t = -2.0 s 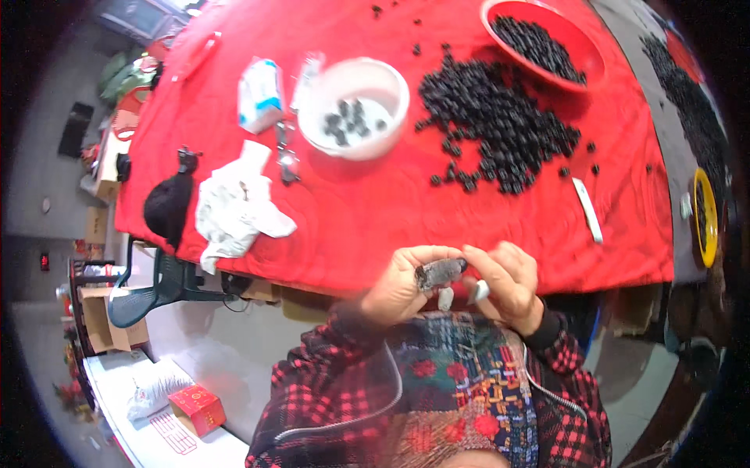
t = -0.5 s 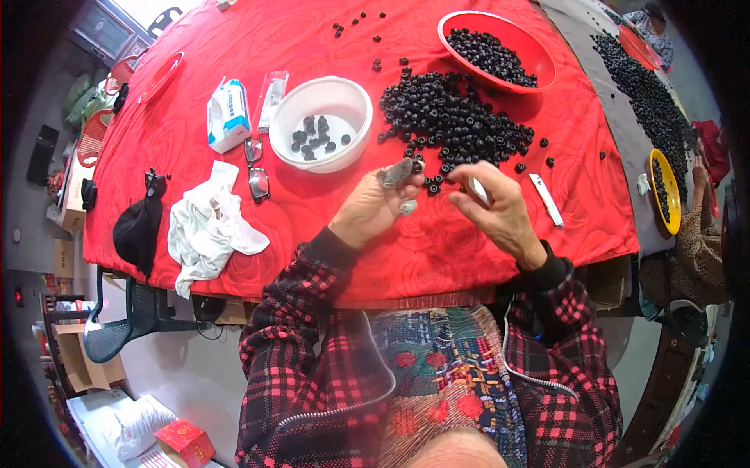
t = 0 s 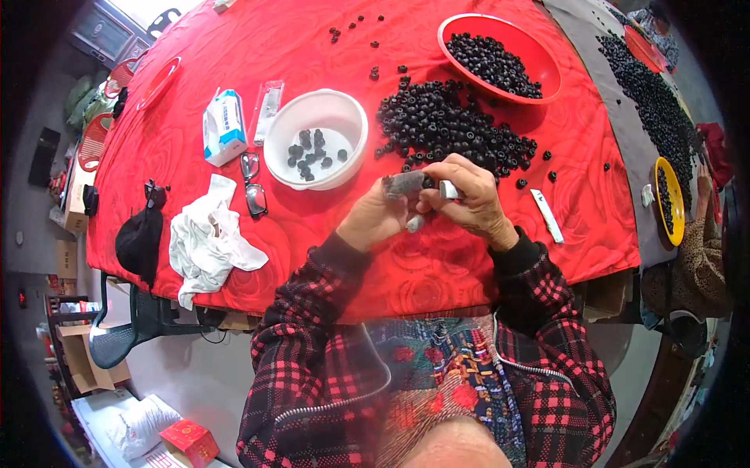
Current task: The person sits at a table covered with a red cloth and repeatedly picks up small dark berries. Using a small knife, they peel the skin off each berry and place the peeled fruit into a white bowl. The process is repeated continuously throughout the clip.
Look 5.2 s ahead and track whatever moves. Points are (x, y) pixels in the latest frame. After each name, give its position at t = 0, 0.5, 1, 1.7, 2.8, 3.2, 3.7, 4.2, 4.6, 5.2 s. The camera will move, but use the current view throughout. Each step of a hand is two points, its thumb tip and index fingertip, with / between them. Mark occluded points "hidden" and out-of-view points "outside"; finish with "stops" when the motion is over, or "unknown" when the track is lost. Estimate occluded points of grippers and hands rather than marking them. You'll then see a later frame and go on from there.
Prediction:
small knife with white wrapped handle: (448, 190) (455, 200) (459, 202) (447, 185) (442, 189) (442, 189) (440, 191) (440, 219) (442, 190) (443, 198)
small dark berry: (428, 181) (433, 198) (430, 205) (434, 201) (430, 198) (430, 198) (431, 201) (419, 192) (430, 201) (432, 209)
left hand: (404, 172)/(425, 179) (416, 190)/(431, 199) (407, 195)/(425, 205) (416, 203)/(437, 195) (408, 199)/(426, 186) (408, 199)/(427, 189) (413, 201)/(429, 193) (410, 192)/(423, 188) (419, 200)/(432, 194) (419, 201)/(434, 203)
right hand: (426, 199)/(426, 175) (433, 212)/(433, 192) (431, 216)/(432, 198) (453, 189)/(445, 181) (445, 196)/(442, 187) (445, 195)/(442, 187) (444, 199)/(444, 190) (443, 220)/(440, 215) (447, 194)/(442, 190) (446, 203)/(444, 198)

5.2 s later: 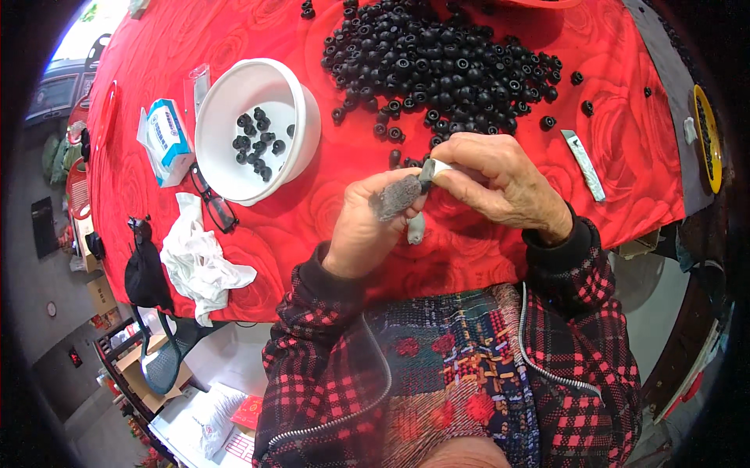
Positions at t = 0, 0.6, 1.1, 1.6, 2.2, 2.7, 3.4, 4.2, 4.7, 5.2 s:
small knife with white wrapped handle: (435, 170) (443, 191) (458, 228) (453, 233) (479, 181) (467, 182) (464, 211) (465, 243) (429, 177) (428, 178)
small dark berry: hidden hidden hidden hidden hidden (402, 165) (421, 198) (411, 194) (415, 196) (417, 195)
left hand: (401, 181)/(426, 172) (402, 181)/(423, 185) (399, 184)/(421, 184) (378, 196)/(398, 182) (237, 166)/(227, 151) (400, 169)/(396, 153) (395, 197)/(418, 181) (395, 206)/(414, 184) stops
right hand: (440, 178)/(436, 168) (438, 204)/(425, 165) (441, 210)/(436, 181) (431, 213)/(420, 184) (445, 162)/(457, 149) (441, 166)/(446, 154) (430, 211)/(417, 189) (432, 219)/(425, 195) (438, 184)/(427, 163) (438, 188)/(426, 165)

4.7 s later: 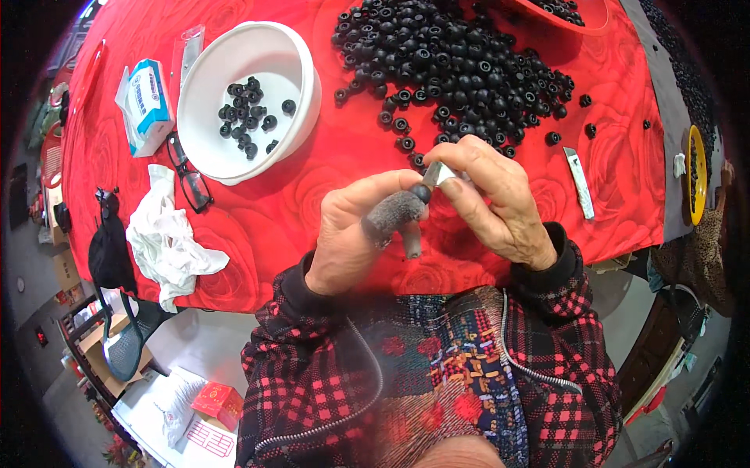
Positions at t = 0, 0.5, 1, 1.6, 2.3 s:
small knife with white wrapped handle: (438, 174) (437, 176) (434, 179) (420, 229) (425, 202)
small dark berry: (421, 193) (422, 191) (419, 192) (378, 160) (410, 185)
left hand: (401, 202)/(422, 179) (400, 200)/(420, 177) (397, 200)/(418, 179) (361, 170)/(385, 153) (410, 196)/(428, 171)
right hand: (447, 184)/(439, 160) (446, 188)/(437, 162) (446, 186)/(436, 163) (438, 226)/(428, 210) (430, 213)/(421, 171)

